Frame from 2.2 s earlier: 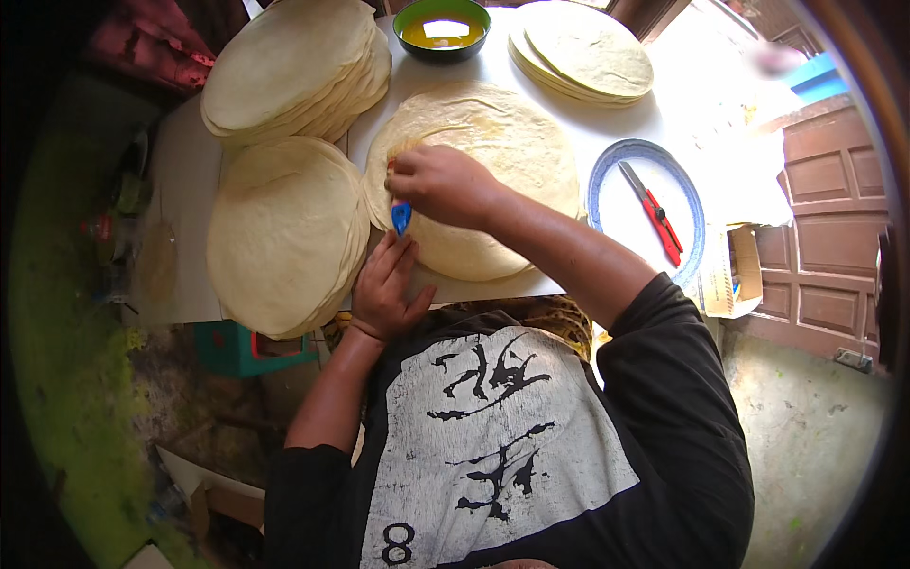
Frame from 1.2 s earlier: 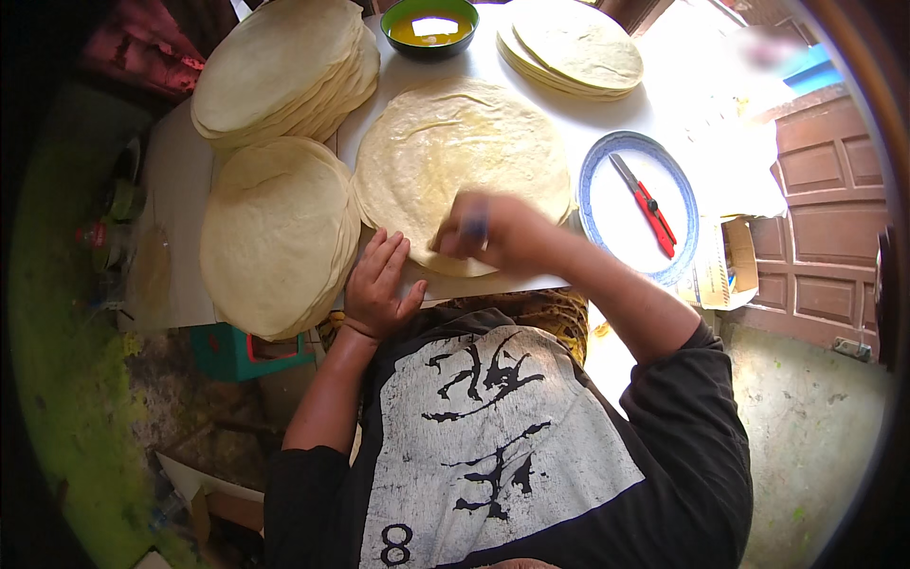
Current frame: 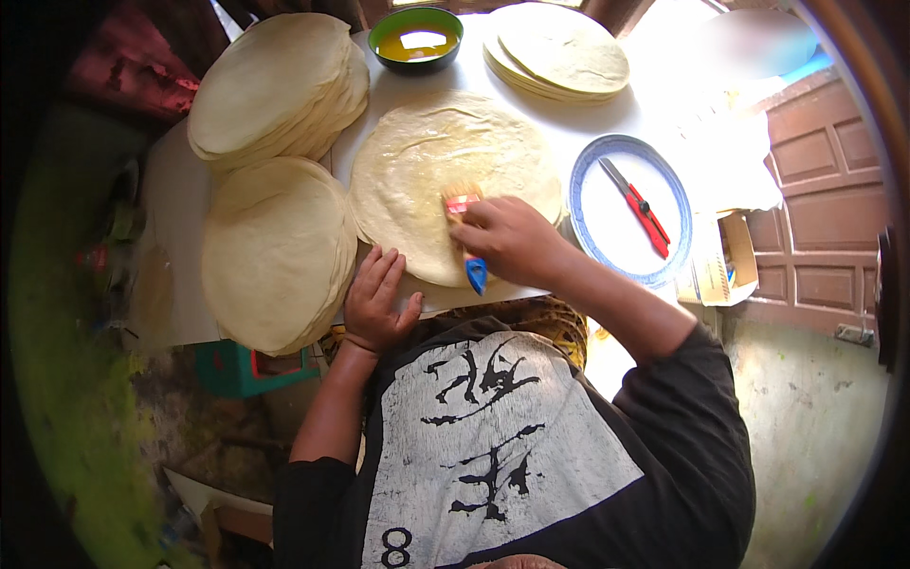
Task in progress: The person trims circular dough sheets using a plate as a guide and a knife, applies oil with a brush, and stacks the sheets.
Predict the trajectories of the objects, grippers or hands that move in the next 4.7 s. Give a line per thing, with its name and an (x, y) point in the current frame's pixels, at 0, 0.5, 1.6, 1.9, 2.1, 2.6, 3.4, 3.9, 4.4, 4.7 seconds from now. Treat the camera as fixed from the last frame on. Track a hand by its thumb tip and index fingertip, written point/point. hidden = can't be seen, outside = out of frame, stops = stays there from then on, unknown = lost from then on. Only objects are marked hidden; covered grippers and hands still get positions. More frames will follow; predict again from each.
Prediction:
pastry brush with blue-tipped handle: (466, 235) (486, 126) (401, 154) (336, 267) (338, 266) (331, 252) (175, 114) outside (544, 177) (543, 230)
round dough sheet: (276, 253) (276, 253) (276, 253) (276, 253) (276, 253) (269, 248) (175, 185) (342, 122) (448, 150) (454, 175)
left hand: (416, 295)/(404, 259) (419, 297)/(408, 262) (351, 320)/(335, 299) (329, 325)/(311, 302) (325, 327)/(308, 304) (299, 300)/(292, 292) (111, 246)/(121, 234) (209, 85)/(237, 80) (418, 212)/(428, 191) (432, 257)/(442, 240)
right hand: (472, 247)/(468, 239) (474, 114)/(474, 119) (385, 162)/(377, 153) (349, 273)/(337, 263) (350, 270)/(342, 260) (337, 258)/(334, 248) (179, 136)/(188, 110) (407, 12)/outside (538, 177)/(536, 170) (545, 220)/(534, 214)

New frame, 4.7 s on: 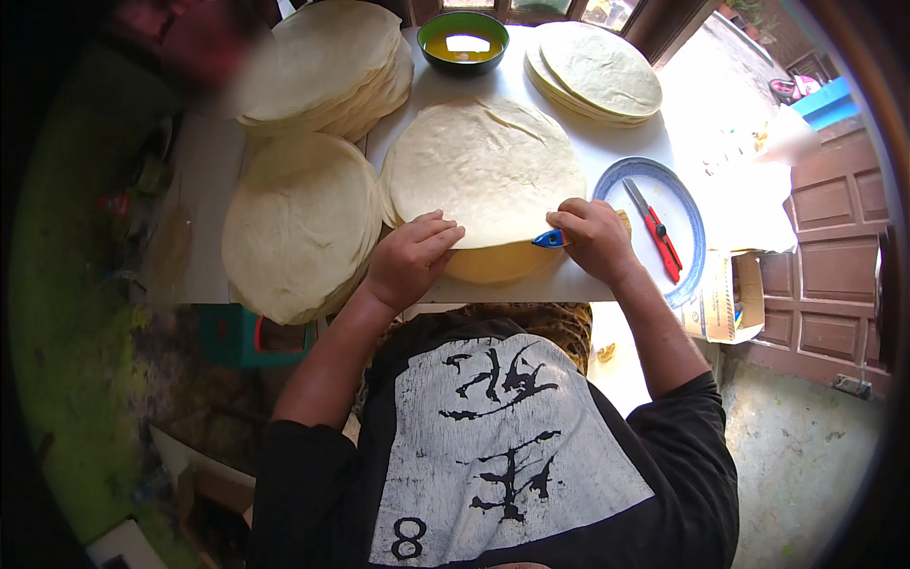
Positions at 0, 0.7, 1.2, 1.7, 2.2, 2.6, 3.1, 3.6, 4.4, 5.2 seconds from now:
pastry brush with blue-tipped handle: (562, 238) (552, 256) (550, 260) (544, 262) (541, 266) (570, 224) (574, 216) (545, 251) (514, 264) (511, 250)
left hand: (452, 249)/(464, 233) (442, 261)/(452, 246) (440, 267)/(444, 244) (422, 215)/(415, 178) (397, 216)/(407, 195) (518, 220)/(506, 155) (535, 198)/(526, 133) (499, 193)/(502, 145) (470, 274)/(474, 264) (474, 266)/(474, 258)
right hand: (565, 229)/(555, 222) (551, 251)/(546, 243) (548, 255)/(545, 246) (544, 257)/(541, 250) (544, 259)/(537, 251) (568, 229)/(559, 210) (570, 219)/(564, 198) (548, 252)/(538, 234) (524, 272)/(521, 260) (518, 259)/(522, 250)

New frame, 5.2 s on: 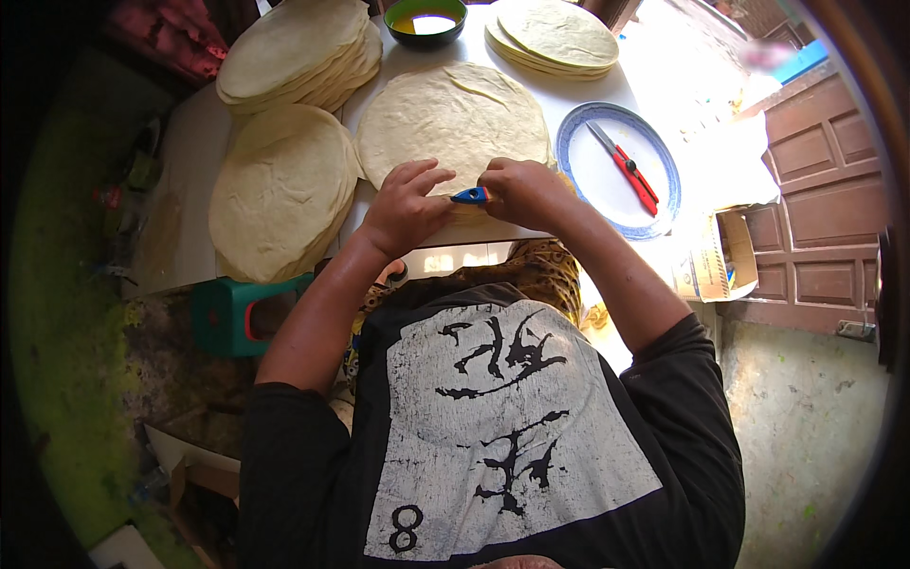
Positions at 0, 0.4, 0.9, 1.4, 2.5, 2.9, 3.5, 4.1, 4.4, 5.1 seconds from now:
pastry brush with blue-tipped handle: (483, 195) (481, 194) (483, 195) (482, 200) (490, 176) (483, 150) (483, 152) (487, 199) (484, 199) (495, 118)
round dough sheet: (454, 135) (454, 134) (454, 132) (454, 133) (453, 123) (450, 117) (450, 119) (453, 131) (454, 131) (450, 98)
left hand: (449, 214)/(448, 205) (448, 206)/(452, 198) (442, 210)/(446, 200) (439, 213)/(453, 194) (443, 164)/(446, 157) (441, 200)/(446, 179) (452, 215)/(445, 211) (453, 204)/(442, 209) (453, 209)/(453, 201) (441, 133)/(439, 116)
right hand: (491, 203)/(494, 194) (491, 203)/(490, 194) (491, 203)/(491, 193) (490, 213)/(491, 196) (491, 191)/(486, 171) (487, 158)/(482, 147) (489, 158)/(481, 147) (494, 206)/(494, 194) (491, 202)/(492, 190) (499, 128)/(501, 115)

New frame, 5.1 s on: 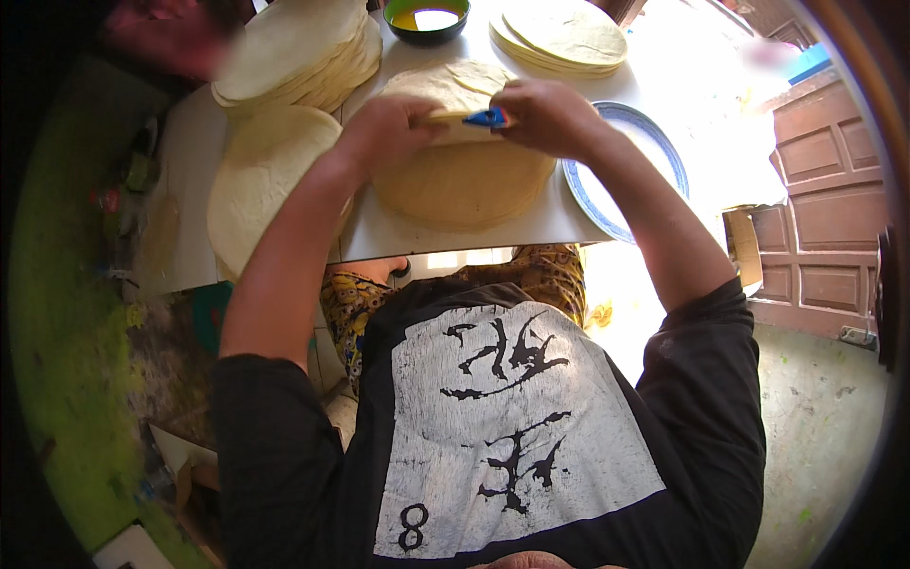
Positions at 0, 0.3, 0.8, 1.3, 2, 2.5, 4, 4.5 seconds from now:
pastry brush with blue-tipped handle: (499, 118) (506, 189) outside (457, 8) stops
round dough sheet: (452, 97) (455, 138) (451, 139) (451, 139) (451, 139) (457, 145) (457, 136) (457, 136)
red utility knife: (640, 159) (640, 159) (640, 159) (640, 159) (640, 159) (640, 159) (619, 160) (673, 157)
left hand: (442, 134)/(441, 115) (447, 212)/(453, 205) (451, 239)/(460, 220) (447, 233)/(444, 191) (428, 128)/(410, 85) (418, 93)/(407, 86) (458, 227)/(452, 168) (529, 263)/(523, 196)
right hand: (503, 128)/(505, 116) (510, 209)/(515, 191) outside (482, 48)/(507, 28) (468, 80)/(470, 66) (489, 70)/(490, 67) (627, 160)/(637, 141) (672, 170)/(681, 172)

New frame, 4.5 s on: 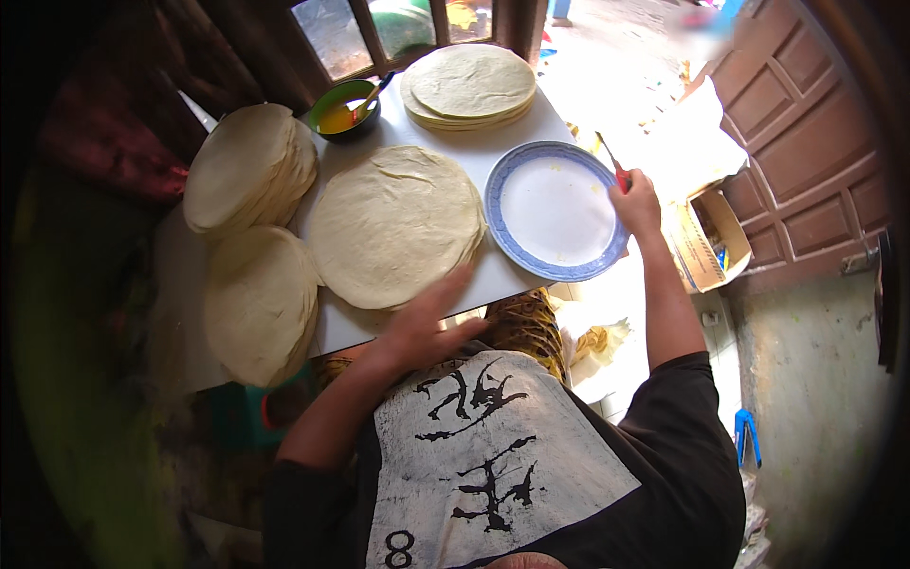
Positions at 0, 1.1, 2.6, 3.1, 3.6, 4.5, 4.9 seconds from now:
red utility knife: (619, 171) (526, 95) (459, 147) (447, 153) (449, 166) (451, 183) (485, 208)
white plate with blue rim: (557, 211) (435, 211) (396, 224) (394, 225) (390, 226) (390, 225) (386, 219)
left hand: (480, 326)/(464, 266) (366, 250)/(351, 220) (382, 286)/(356, 241) (378, 287)/(352, 242) (381, 275)/(357, 242) (380, 285)/(361, 247) (379, 300)/(365, 261)
right hand: (615, 188)/(625, 185) (504, 128)/(489, 108) (450, 159)/(453, 156) (446, 169)/(451, 164) (429, 189)/(456, 180) (433, 200)/(456, 185) (452, 209)/(474, 200)

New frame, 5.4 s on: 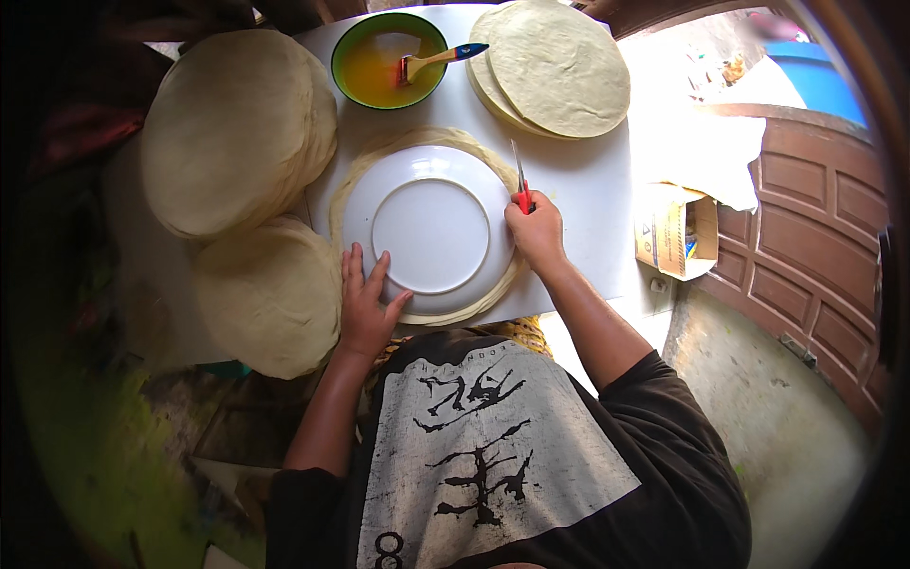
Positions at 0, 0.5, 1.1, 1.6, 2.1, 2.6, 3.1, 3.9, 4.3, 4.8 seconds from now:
red utility knife: (522, 192) (524, 188) (512, 185) (484, 198) (503, 212) (464, 138) (414, 75) (455, 96) (497, 130) (440, 307)
left hand: (405, 295)/(388, 256) (415, 292)/(395, 251) (422, 291)/(428, 259) (473, 299)/(462, 245) (467, 301)/(460, 245) (473, 295)/(456, 243) (481, 286)/(462, 241) (500, 280)/(477, 228) (500, 258)/(481, 220) (498, 237)/(474, 218)
right hand: (510, 207)/(515, 203) (508, 200)/(519, 206) (494, 202)/(520, 202) (476, 220)/(493, 192) (498, 230)/(499, 199) (466, 154)/(461, 127) (428, 85)/(416, 72) (512, 108)/(469, 95) (533, 162)/(512, 131) (462, 295)/(453, 293)

